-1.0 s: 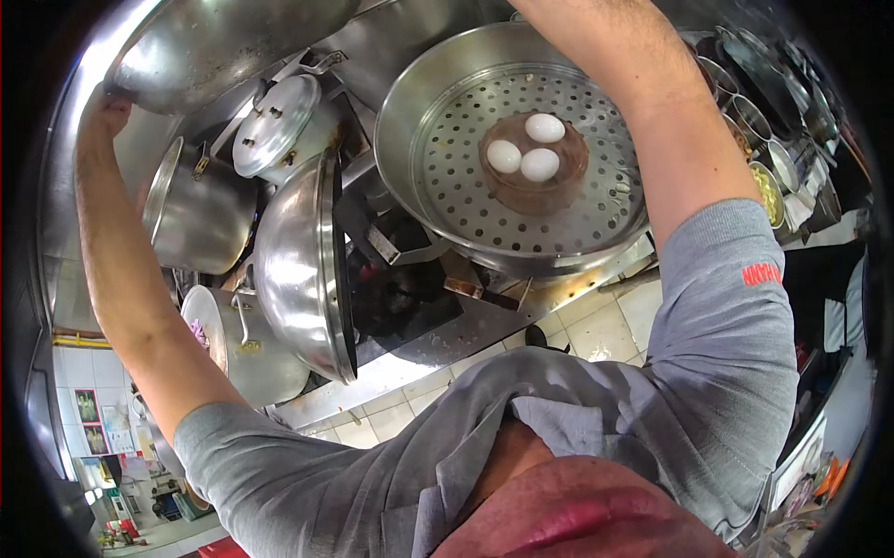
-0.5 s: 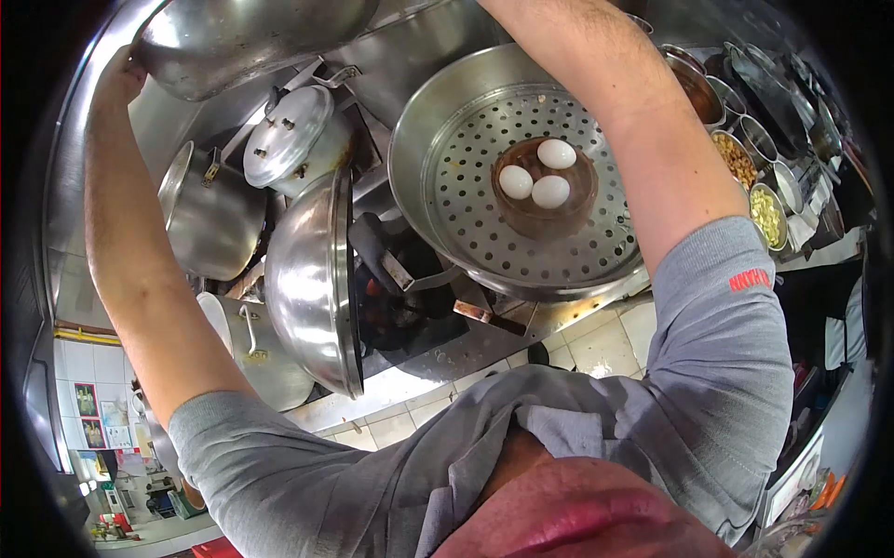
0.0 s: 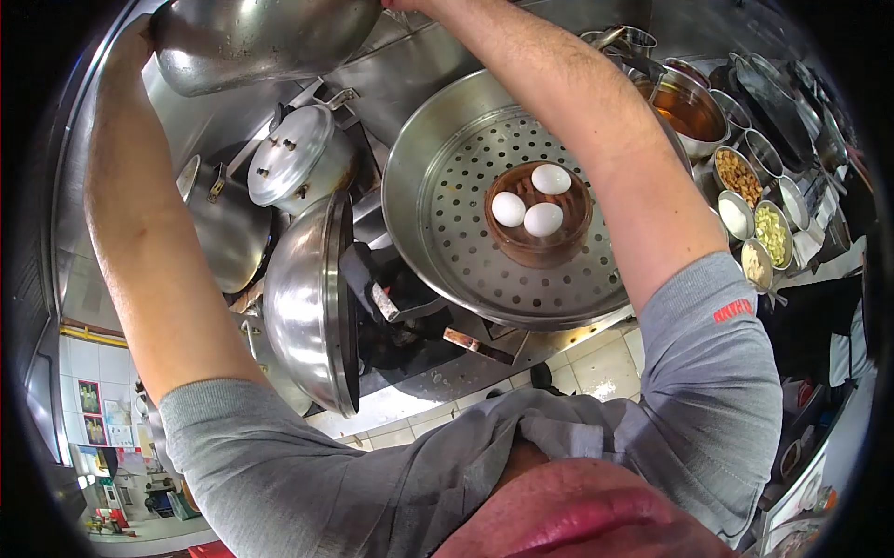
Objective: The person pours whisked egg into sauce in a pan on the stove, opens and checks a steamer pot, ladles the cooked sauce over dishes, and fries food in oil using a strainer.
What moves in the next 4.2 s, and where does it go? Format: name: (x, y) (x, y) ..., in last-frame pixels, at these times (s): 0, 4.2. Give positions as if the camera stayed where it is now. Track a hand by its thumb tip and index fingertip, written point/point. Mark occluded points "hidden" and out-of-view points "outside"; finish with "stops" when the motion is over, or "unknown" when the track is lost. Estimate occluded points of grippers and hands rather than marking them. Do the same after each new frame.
large steel mixing bowl: (263, 36) (298, 550)
domed steel steamer lid: (310, 303) (533, 161)
left hand: (156, 11)/(158, 15) outside
right hand: outside (491, 24)/(482, 18)

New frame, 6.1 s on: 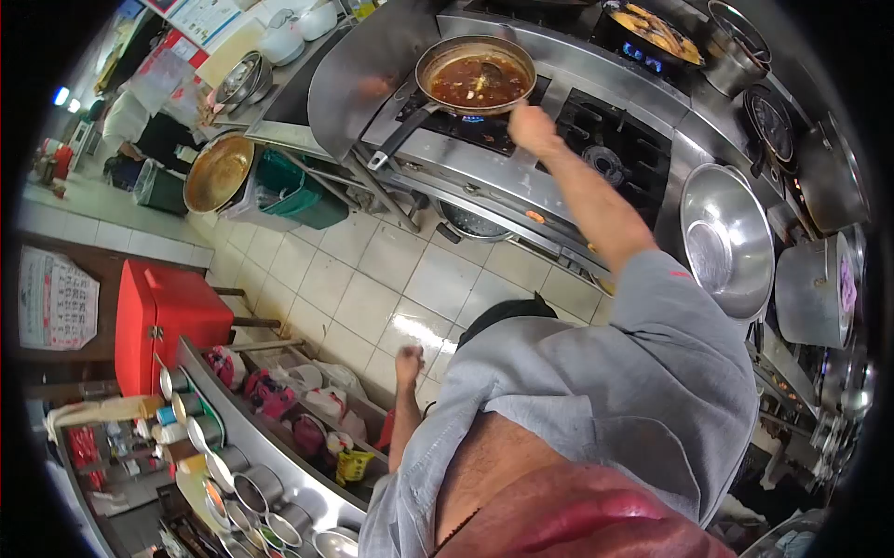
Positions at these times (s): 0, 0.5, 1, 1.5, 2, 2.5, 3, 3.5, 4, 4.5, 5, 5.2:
long steel serving spoon: (508, 92) (506, 65) (490, 94) (488, 66) (482, 74) (472, 100) (506, 70) (487, 84) (496, 97) (496, 95) (500, 94) (499, 101)
left hand: (419, 346)/(418, 348) (403, 184)/(408, 187) (408, 164)/(418, 169) (412, 165)/(414, 165) (415, 165)/(415, 167) (419, 166)/(415, 169) (423, 169)/(413, 165) (424, 170)/(408, 164) (415, 166)/(418, 167) (393, 125)/(412, 136) (425, 134)/(436, 142) (439, 171)/(458, 184)
right hand: (519, 116)/(526, 113) (546, 112)/(542, 93) (519, 108)/(522, 104) (518, 99)/(517, 83) (526, 96)/(526, 89) (531, 122)/(522, 108) (546, 107)/(533, 87) (530, 99)/(526, 91) (523, 115)/(523, 113) (548, 135)/(532, 111) (512, 110)/(516, 95) (688, 90)/(694, 94)

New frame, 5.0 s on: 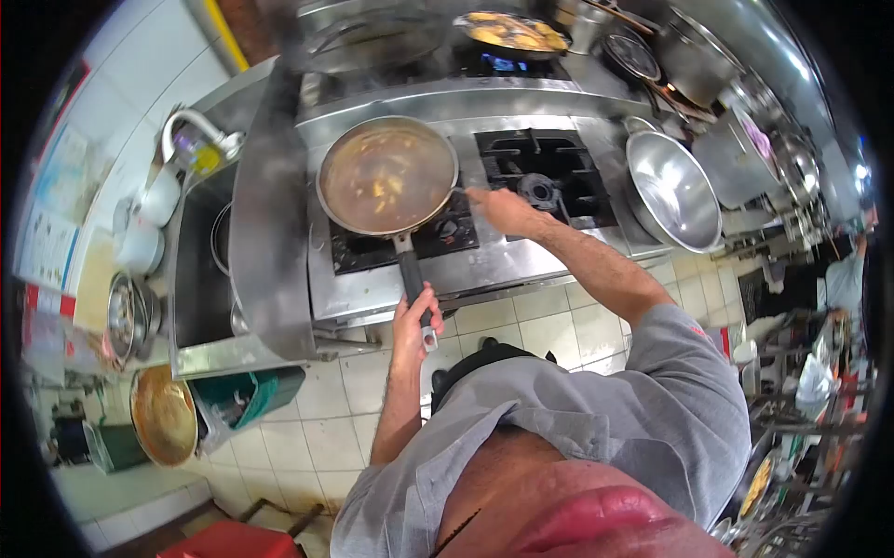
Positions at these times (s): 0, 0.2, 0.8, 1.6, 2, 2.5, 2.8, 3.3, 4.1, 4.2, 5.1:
mesh strainer with long handle: (633, 56) (633, 56) (639, 53) (572, 24) (519, 6) (524, 3) (530, 1) (541, 12) (561, 10) (560, 12) (570, 14)
left hand: (422, 289)/(429, 286) (435, 308)/(455, 305) (568, 273)/(572, 270) (572, 264)/(570, 264) (571, 264)/(570, 263) (572, 265)/(570, 264) (572, 264)/(570, 264) (573, 269)/(571, 267) (569, 280)/(567, 277) (568, 279)/(566, 276) (555, 283)/(552, 282)
right hand: (482, 207)/(471, 186) (625, 101)/(626, 100) (670, 100)/(676, 107) (669, 115)/(660, 107) (603, 69)/(596, 62) (598, 66)/(590, 56) (600, 65)/(594, 57) (617, 76)/(611, 66) (620, 71)/(617, 65) (616, 71)/(613, 70) (624, 74)/(621, 73)

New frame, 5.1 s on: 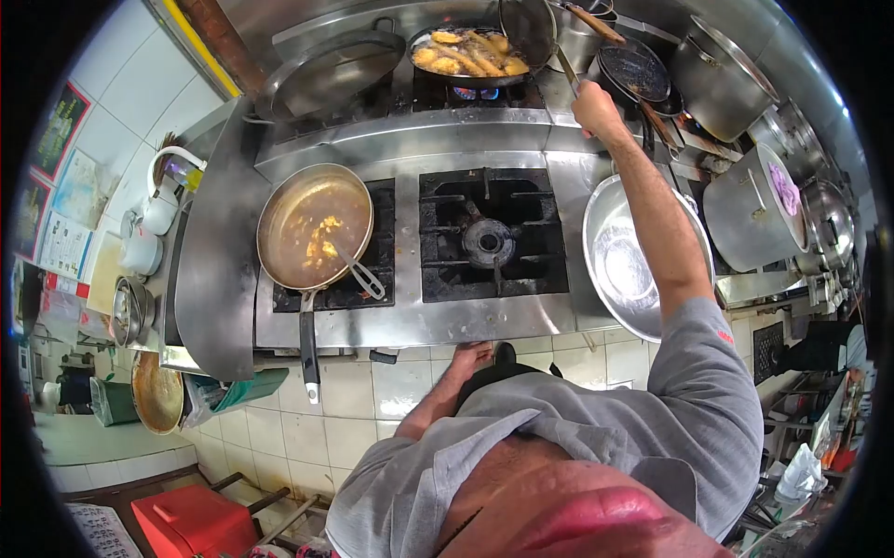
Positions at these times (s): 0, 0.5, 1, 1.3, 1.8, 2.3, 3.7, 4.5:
mesh strainer with long handle: (528, 27) (533, 35) (485, 13) (470, 12) (456, 17) (464, 20) (555, 18) (629, 82)
left hand: (489, 344)/(488, 342) (471, 344)/(471, 340) (451, 347)/(454, 345) (427, 356)/(430, 355) (422, 357)/(423, 356) (411, 365)/(411, 365) (394, 378)/(393, 376) (312, 346)/(327, 346)
right hand: (579, 104)/(579, 102) (566, 101)/(569, 111) (550, 84)/(550, 82) (521, 66)/(523, 69) (539, 65)/(533, 62) (540, 79)/(533, 73) (572, 42)/(565, 43) (643, 98)/(649, 95)

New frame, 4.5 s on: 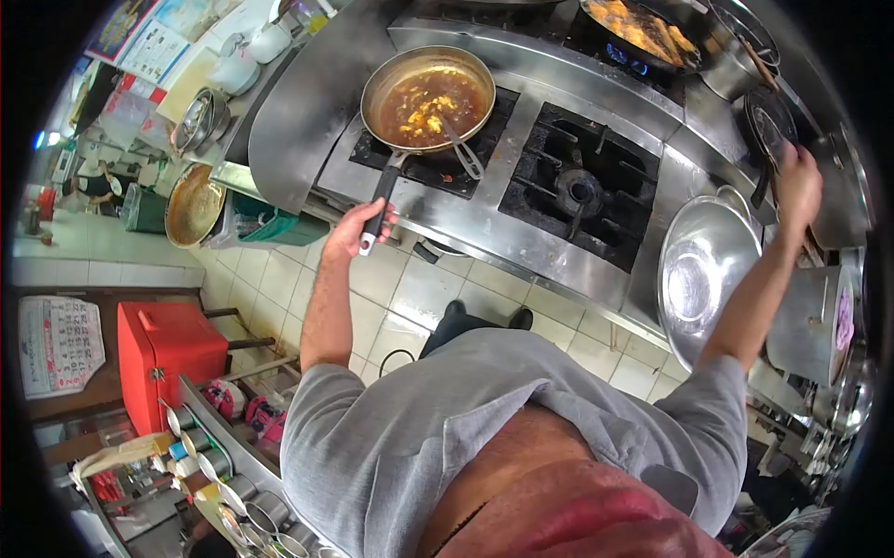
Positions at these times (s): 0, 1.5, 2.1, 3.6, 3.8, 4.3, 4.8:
frying pan with black handle: (427, 100) (586, 524) outside outside stops
long steel serving spoon: (458, 144) outside outside outside outside outside outside
mesh strainer with long handle: (770, 126) hidden outside hidden hidden hidden hidden
left hand: (378, 198)/(391, 205) (414, 514)/(422, 510) outside outside stops
right hand: (776, 144)/(781, 147) outside outside outside outside outside outside

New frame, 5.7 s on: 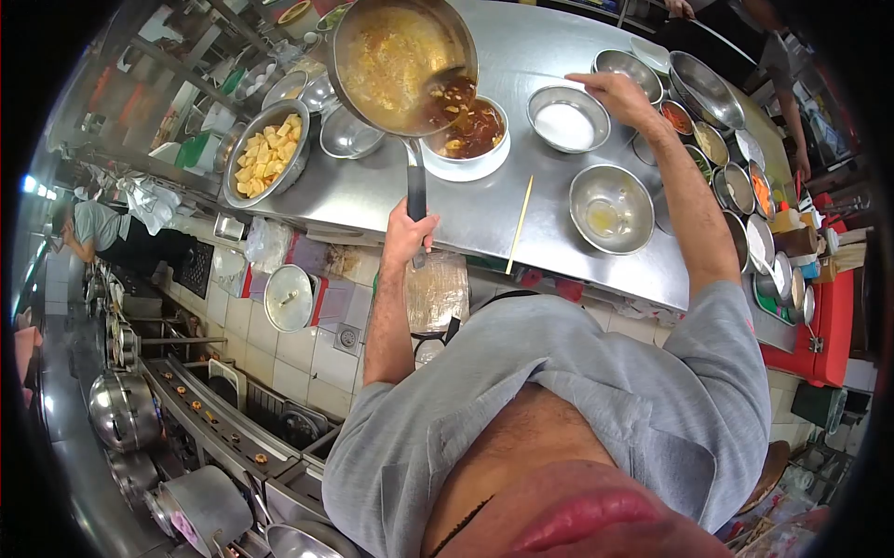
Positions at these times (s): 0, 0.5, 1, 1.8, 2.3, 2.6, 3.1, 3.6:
frying pan with black handle: (404, 66) (388, 65) (414, 54) (628, 134) (632, 140) (614, 136) (656, 190) (580, 531)
long steel serving spoon: (510, 73) (529, 80) (534, 23) (677, 192) (675, 209) (705, 222) (646, 264) (630, 485)
left hand: (436, 217)/(426, 211) (431, 213)/(420, 207) (462, 212)/(450, 214) (594, 304)/(585, 297) (572, 296)/(560, 285) (583, 299)/(573, 290) (671, 333)/(660, 333) (675, 482)/(662, 482)
right hand: (592, 89)/(571, 76) (621, 118)/(605, 100) (596, 62)/(584, 43) (733, 240)/(729, 226) (715, 283)/(715, 266) (744, 296)/(745, 277) (692, 215)/(678, 182) (782, 502)/(762, 546)

